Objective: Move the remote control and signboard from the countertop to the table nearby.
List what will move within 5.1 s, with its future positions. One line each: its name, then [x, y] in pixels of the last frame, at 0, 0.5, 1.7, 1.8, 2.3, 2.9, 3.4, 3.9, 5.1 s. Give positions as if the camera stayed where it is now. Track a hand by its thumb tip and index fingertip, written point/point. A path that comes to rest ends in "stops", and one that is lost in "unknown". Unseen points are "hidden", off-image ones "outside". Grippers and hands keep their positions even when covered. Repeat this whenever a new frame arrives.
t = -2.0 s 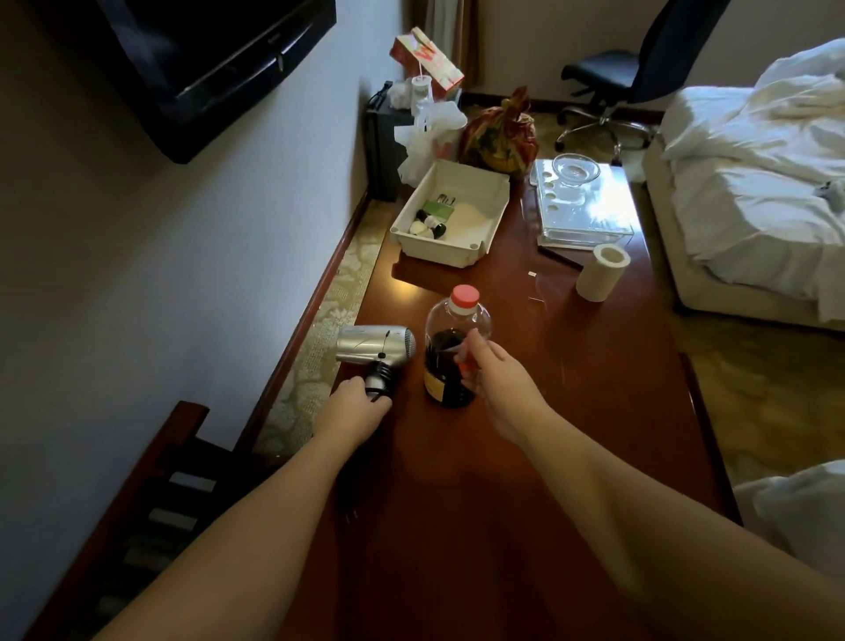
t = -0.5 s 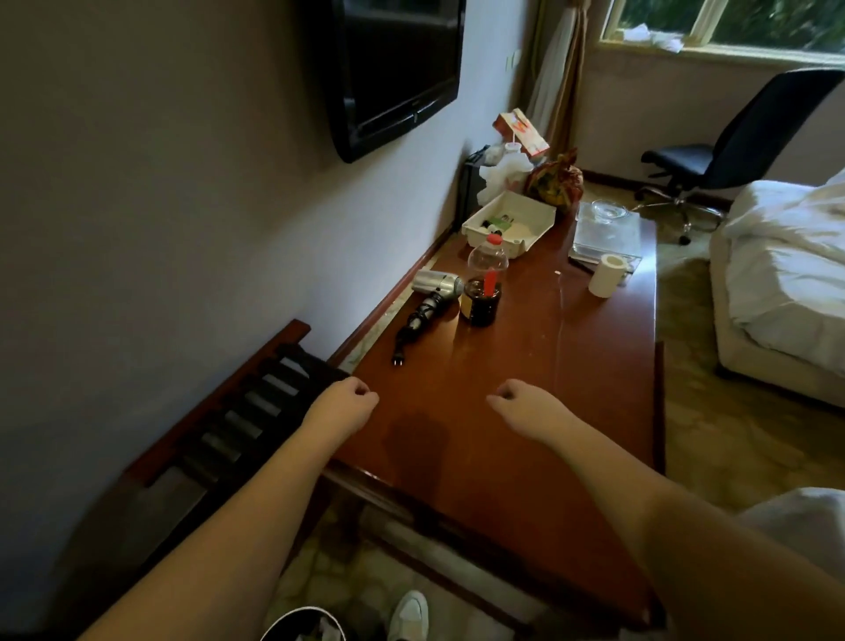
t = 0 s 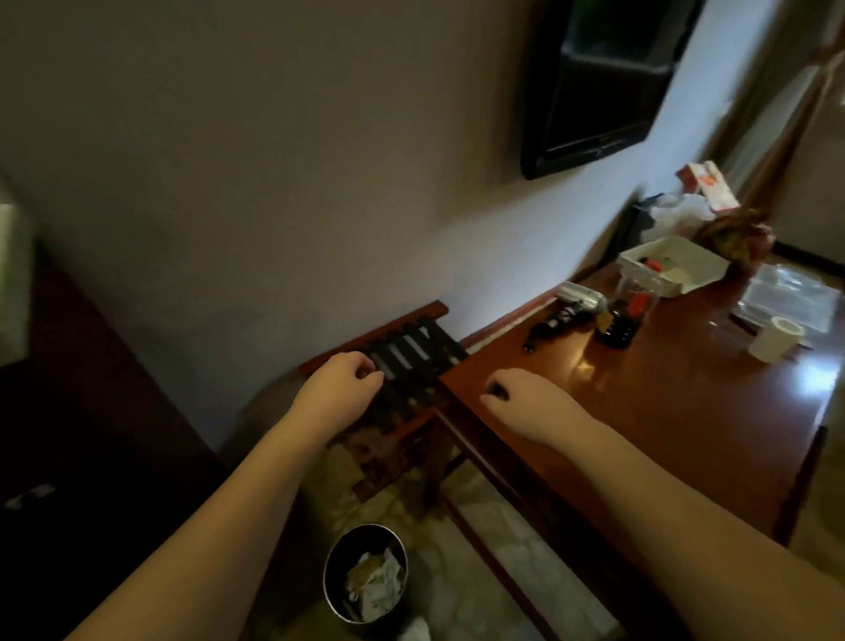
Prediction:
white remote control: hidden outside outside outside outside outside outside [101, 349] [599, 368]
blue acrylic signboard: hidden outside outside outside outside outside outside [260, 340] [743, 429]
left hand: [382, 365]/[378, 364] [0, 425]/[9, 416] outside outside outside outside outside [101, 371]/[111, 323] [606, 382]/[606, 349]
right hand: [478, 392]/[479, 389] [139, 416]/[157, 408] outside outside outside outside outside [262, 392]/[282, 364] [741, 467]/[739, 454]

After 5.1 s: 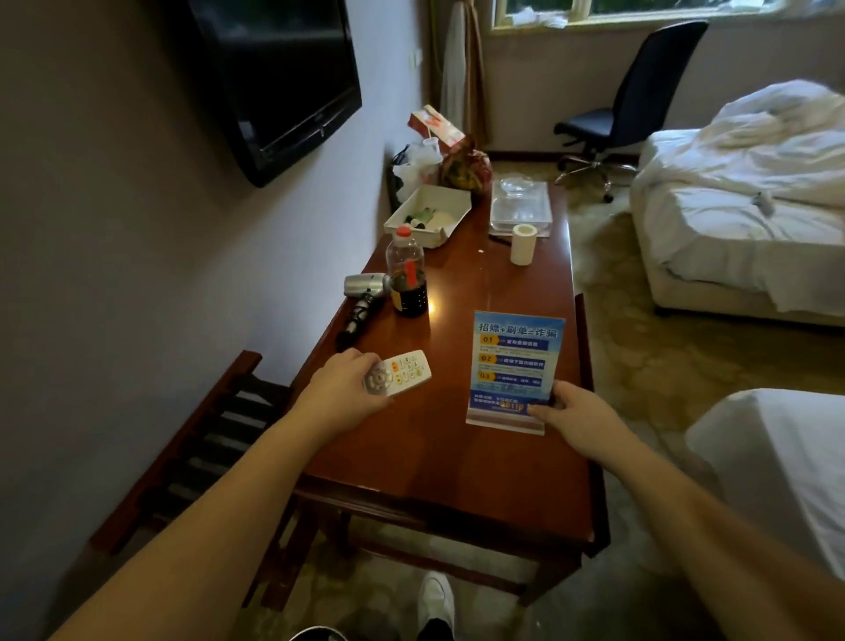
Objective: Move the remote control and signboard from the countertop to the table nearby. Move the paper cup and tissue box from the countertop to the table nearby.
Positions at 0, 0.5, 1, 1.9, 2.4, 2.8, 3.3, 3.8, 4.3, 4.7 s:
white remote control: [384, 378] [400, 329] stops
blue acrylic signboard: [514, 371] [483, 299] [458, 287] [450, 290] stops
left hand: [394, 392]/[382, 355] [408, 334]/[408, 312] [409, 332]/[411, 319] [406, 337]/[410, 309] [388, 340]/[383, 327] [331, 418]/[319, 404] outside unknown
right hand: [529, 402]/[524, 389] [499, 327]/[498, 322] [473, 309]/[474, 308] [461, 308]/[463, 301] [474, 327]/[477, 322] [434, 386]/[432, 377] [127, 618]/[124, 583] unknown

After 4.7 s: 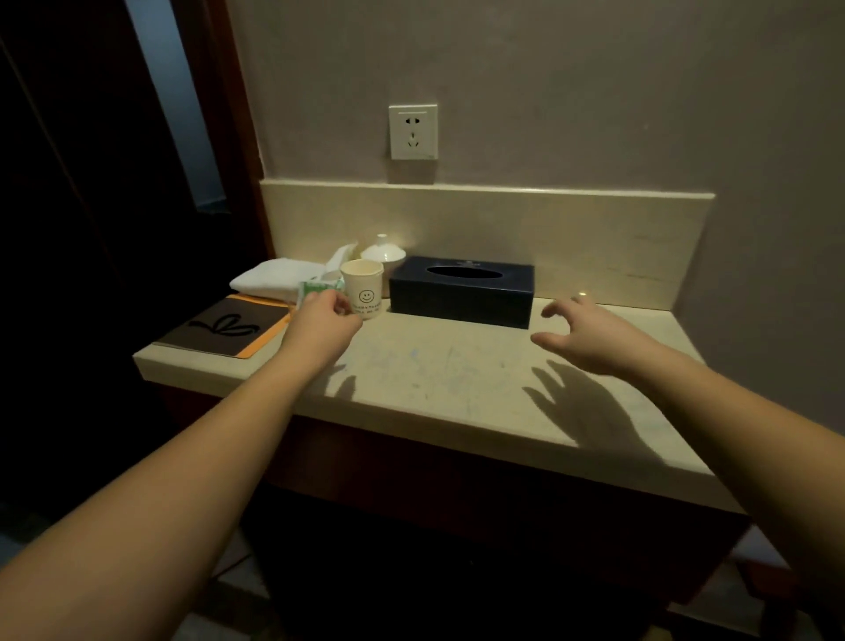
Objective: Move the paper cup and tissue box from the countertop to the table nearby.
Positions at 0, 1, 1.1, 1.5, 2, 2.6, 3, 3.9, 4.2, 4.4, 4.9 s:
white paper cup: [363, 288] [373, 281] [377, 276] [372, 281] [431, 361] outside hidden hidden hidden hidden hidden
dark blue tissue box: [463, 289] [459, 303] [460, 301] [485, 286] [642, 339] outside hidden hidden hidden hidden hidden
left hand: [356, 313]/[350, 301] [375, 276]/[362, 275] [380, 272]/[368, 271] [370, 279]/[359, 280] [425, 373]/[417, 375] outside unknown
right hand: [530, 334]/[540, 311] [480, 307]/[491, 274] [479, 306]/[491, 273] [506, 311]/[519, 268] [696, 437]/[731, 372] outside unknown

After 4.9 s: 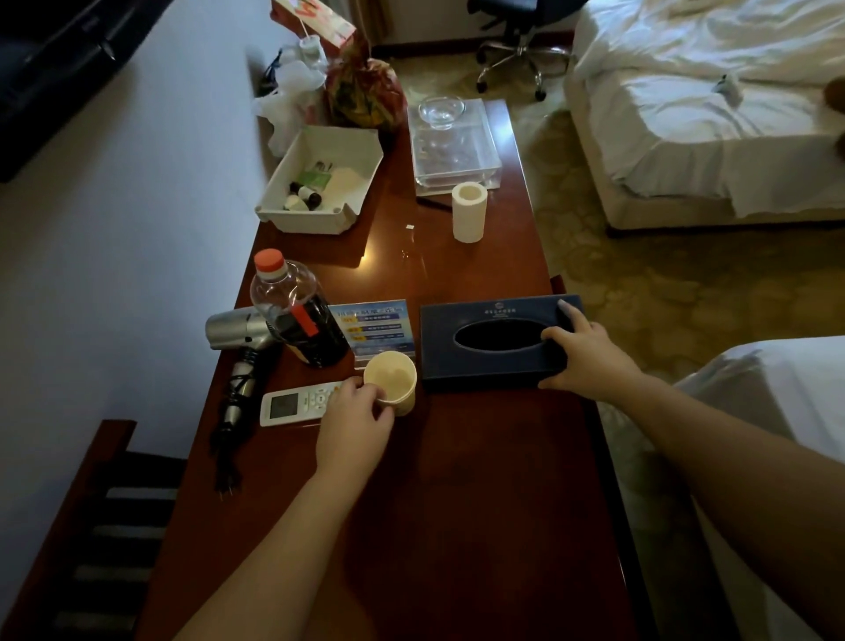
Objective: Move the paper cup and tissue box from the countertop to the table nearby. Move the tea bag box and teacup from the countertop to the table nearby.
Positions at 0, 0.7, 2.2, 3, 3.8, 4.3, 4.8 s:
left hand: [386, 398]/[382, 386] [381, 415]/[369, 375] unknown

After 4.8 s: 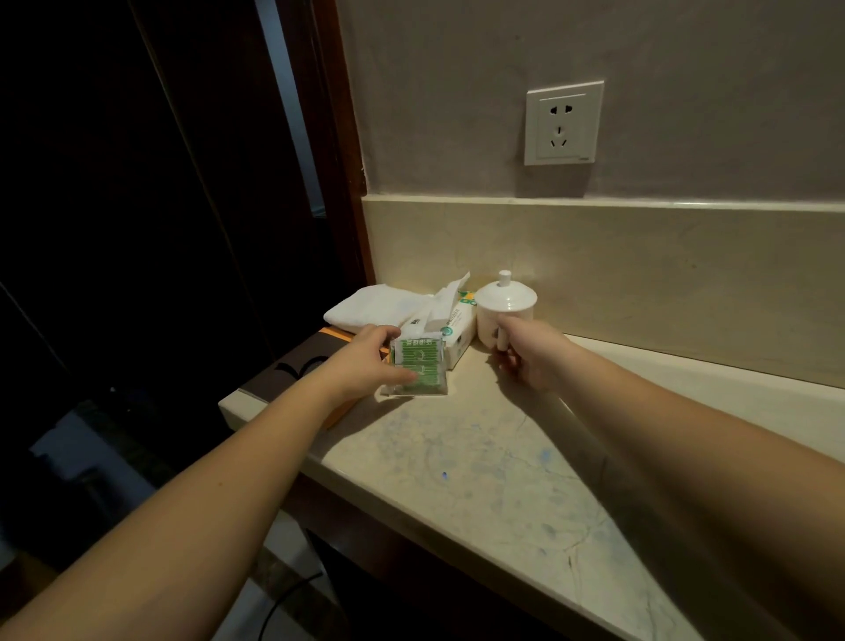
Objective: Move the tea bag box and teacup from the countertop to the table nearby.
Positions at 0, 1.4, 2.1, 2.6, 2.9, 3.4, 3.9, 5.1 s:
clear box of green tea bags: [419, 365] outside hidden hidden hidden hidden hidden hidden
white lidded teacup: [506, 312] outside hidden hidden hidden hidden hidden hidden
left hand: [418, 375]/[404, 332] outside unknown

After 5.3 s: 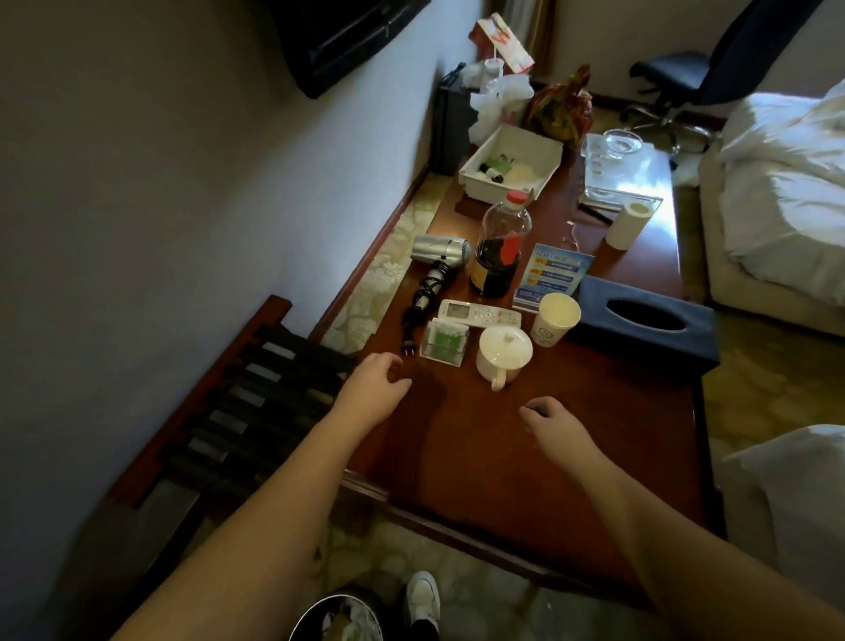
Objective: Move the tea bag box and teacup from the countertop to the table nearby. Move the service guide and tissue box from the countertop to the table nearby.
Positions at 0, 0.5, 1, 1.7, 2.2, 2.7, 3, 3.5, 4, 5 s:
left hand: [411, 374]/[401, 354] [283, 634]/[278, 601] outside unknown
right hand: [522, 406]/[526, 401] [473, 543]/[467, 500] outside unknown

